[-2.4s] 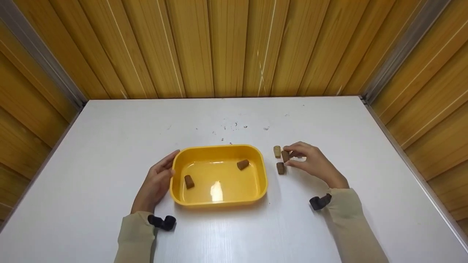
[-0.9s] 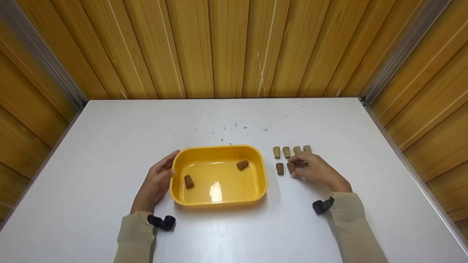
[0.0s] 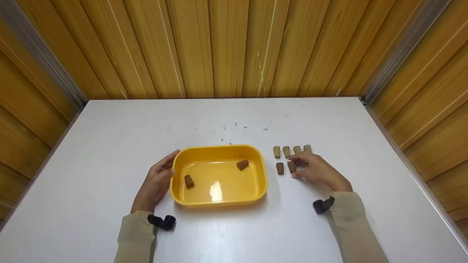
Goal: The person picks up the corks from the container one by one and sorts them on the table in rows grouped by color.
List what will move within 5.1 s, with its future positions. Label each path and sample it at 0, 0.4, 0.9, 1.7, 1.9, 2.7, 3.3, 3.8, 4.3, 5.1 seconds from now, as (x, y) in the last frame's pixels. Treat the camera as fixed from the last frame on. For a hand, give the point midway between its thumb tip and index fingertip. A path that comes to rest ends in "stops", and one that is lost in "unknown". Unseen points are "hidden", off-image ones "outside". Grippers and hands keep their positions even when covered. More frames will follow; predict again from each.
right hand: (293, 170) (295, 170) (298, 167) (287, 156) (282, 154) (252, 157) (239, 165) (244, 169) stops

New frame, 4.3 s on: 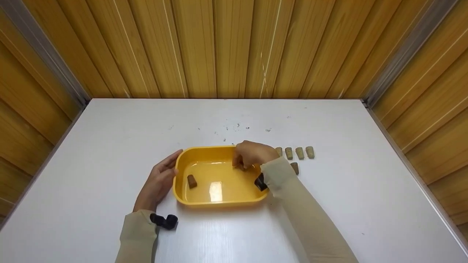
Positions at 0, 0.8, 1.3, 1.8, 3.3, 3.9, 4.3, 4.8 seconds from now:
dark brown cork: (244, 167) (244, 167) (242, 160) (244, 152) (284, 147) (299, 156) (305, 161) (308, 164)
right hand: (245, 170) (244, 170) (241, 164) (246, 157) (287, 151) (300, 161) (307, 164) (311, 168)

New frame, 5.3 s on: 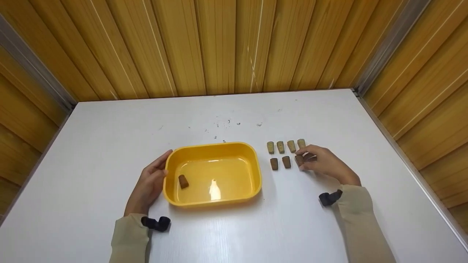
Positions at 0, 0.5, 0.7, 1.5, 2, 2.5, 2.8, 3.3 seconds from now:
right hand: (303, 163) (302, 164) (301, 163) (302, 162) (301, 158) (294, 150) (282, 146) (254, 144)

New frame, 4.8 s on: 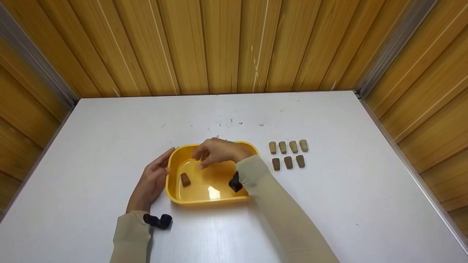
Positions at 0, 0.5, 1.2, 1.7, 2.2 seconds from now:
dark brown cork: (185, 180) (185, 180) (188, 177) (194, 171) (200, 164)
right hand: (201, 166) (190, 178) (192, 180) (197, 174) (204, 167)

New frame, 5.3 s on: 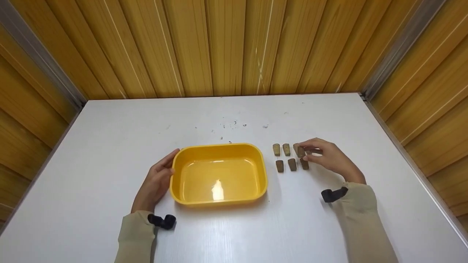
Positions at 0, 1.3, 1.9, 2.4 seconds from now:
dark brown cork: (301, 152) (314, 161) stops
right hand: (305, 154) (320, 163) stops

